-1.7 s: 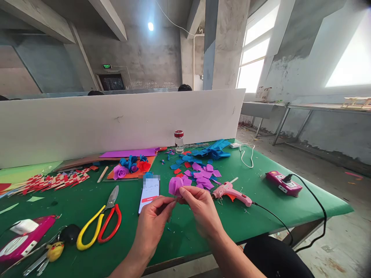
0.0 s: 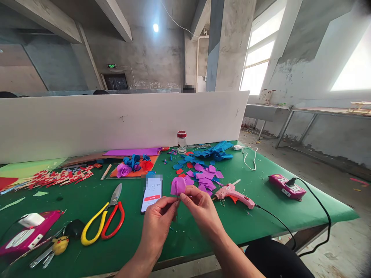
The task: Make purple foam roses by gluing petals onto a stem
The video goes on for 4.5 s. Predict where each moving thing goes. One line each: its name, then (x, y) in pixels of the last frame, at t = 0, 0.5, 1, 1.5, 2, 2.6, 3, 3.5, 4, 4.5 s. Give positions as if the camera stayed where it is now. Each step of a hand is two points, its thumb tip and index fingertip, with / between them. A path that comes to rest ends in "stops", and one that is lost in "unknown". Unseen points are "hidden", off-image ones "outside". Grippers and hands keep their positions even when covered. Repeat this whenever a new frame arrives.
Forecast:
purple foam rosebud on wire stem: (178, 186) (176, 186) (181, 183) (173, 189) (173, 188) (173, 192) (173, 192) (172, 192) (170, 192) (175, 191)
left hand: (181, 200)/(183, 201) (180, 199)/(183, 201) (174, 194)/(176, 192) (175, 195)/(180, 191) (176, 197)/(177, 195) (173, 196)/(176, 196) (175, 197)/(178, 193) (176, 197)/(177, 192) (173, 196)/(175, 192) (171, 198)/(176, 191)
right hand: (181, 194)/(179, 200) (176, 199)/(175, 195) (183, 193)/(183, 196) (177, 199)/(177, 202) (176, 199)/(176, 203) (177, 201)/(176, 206) (177, 200)/(176, 205) (175, 201)/(174, 204) (174, 201)/(175, 198) (180, 194)/(180, 199)

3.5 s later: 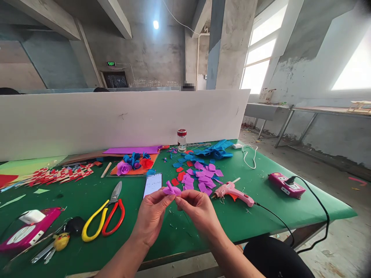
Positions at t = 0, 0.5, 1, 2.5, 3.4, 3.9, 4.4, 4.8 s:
purple foam rosebud on wire stem: (172, 189) (170, 189) (175, 188) (175, 187) (173, 190) (176, 192) (183, 189) (175, 196)
left hand: (176, 194)/(177, 190) (173, 193)/(175, 189) (171, 195)/(176, 188) (177, 195)/(180, 196) (182, 199)/(182, 202) (184, 203)/(185, 204) (172, 203)/(174, 201) (168, 202)/(172, 203)
right hand: (175, 198)/(174, 201) (174, 198)/(175, 195) (180, 191)/(180, 196) (181, 191)/(181, 196) (178, 196)/(178, 197) (178, 198)/(177, 199) (185, 196)/(184, 195) (177, 202)/(175, 202)

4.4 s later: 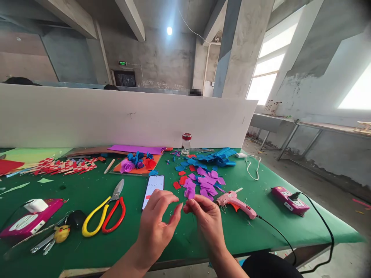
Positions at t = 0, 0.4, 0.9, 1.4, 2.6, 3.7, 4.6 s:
purple foam rosebud on wire stem: (189, 193) (181, 199) (182, 200) (182, 206) (185, 194) (182, 194) (182, 187)
left hand: (177, 206)/(180, 204) (174, 205)/(178, 206) (170, 207)/(181, 204) (170, 209)/(182, 209) (186, 206)/(190, 201) (191, 206)/(191, 205) (191, 205)/(190, 208)
right hand: (190, 200)/(189, 199) (182, 206)/(179, 205) (185, 204)/(181, 204) (185, 208)/(183, 209) (187, 201)/(184, 198) (186, 202)/(185, 202) (186, 201)/(183, 192)

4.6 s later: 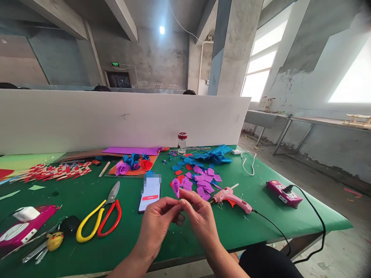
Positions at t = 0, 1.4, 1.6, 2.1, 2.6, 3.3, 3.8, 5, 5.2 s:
pink hot glue gun: (231, 198) (231, 198) (231, 198) (231, 198) (231, 198) (231, 198) (231, 198) (237, 188) (228, 185)
left hand: (185, 204)/(185, 207) (181, 200)/(181, 198) (179, 198)/(179, 196) (173, 199)/(174, 201) (175, 201)/(178, 201) (177, 199)/(180, 199) (174, 198)/(175, 199) (176, 198)/(176, 202) (175, 199)/(175, 202)
right hand: (180, 200)/(178, 192) (182, 201)/(180, 202) (181, 202)/(178, 204) (170, 192)/(173, 193) (176, 194)/(170, 195) (178, 198)/(177, 199) (183, 197)/(179, 196) (244, 193)/(243, 198) (234, 195)/(232, 190)

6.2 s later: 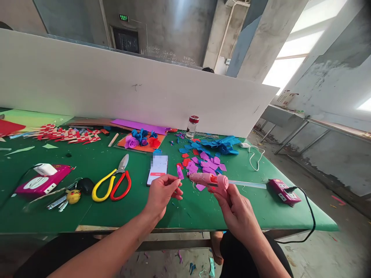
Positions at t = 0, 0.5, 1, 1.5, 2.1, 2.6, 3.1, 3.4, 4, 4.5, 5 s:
pink hot glue gun: (212, 181) (210, 181) (209, 181) (209, 182) (216, 175) (221, 174) (235, 183) stops
right hand: (218, 194)/(217, 193) (216, 194)/(213, 192) (216, 194)/(212, 189) (216, 195)/(213, 193) (221, 180)/(217, 181) (227, 178)/(223, 183) (240, 185)/(237, 187) (237, 181)/(238, 175) (187, 182)/(182, 177) (188, 183)/(183, 179) (190, 185)/(183, 180)

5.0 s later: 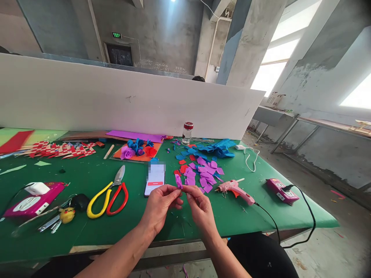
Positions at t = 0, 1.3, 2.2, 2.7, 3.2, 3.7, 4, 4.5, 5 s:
purple foam rosebud on wire stem: (178, 181) (175, 178) (157, 178) (158, 182) (160, 182) (159, 184) (159, 184) (162, 184) (165, 184)
left hand: (184, 191)/(181, 192) (180, 186)/(178, 187) (162, 188)/(164, 191) (162, 192)/(161, 194) (164, 194)/(163, 196) (167, 195)/(166, 196) (166, 197)/(164, 200) (167, 197)/(166, 199) (170, 198)/(170, 202)
right hand: (188, 193)/(180, 188) (188, 195)/(185, 187) (162, 208)/(160, 214) (174, 181)/(163, 184) (172, 184)/(163, 188) (170, 193)/(161, 191) (164, 203)/(157, 194) (164, 189)/(162, 192) (164, 192)/(163, 196)

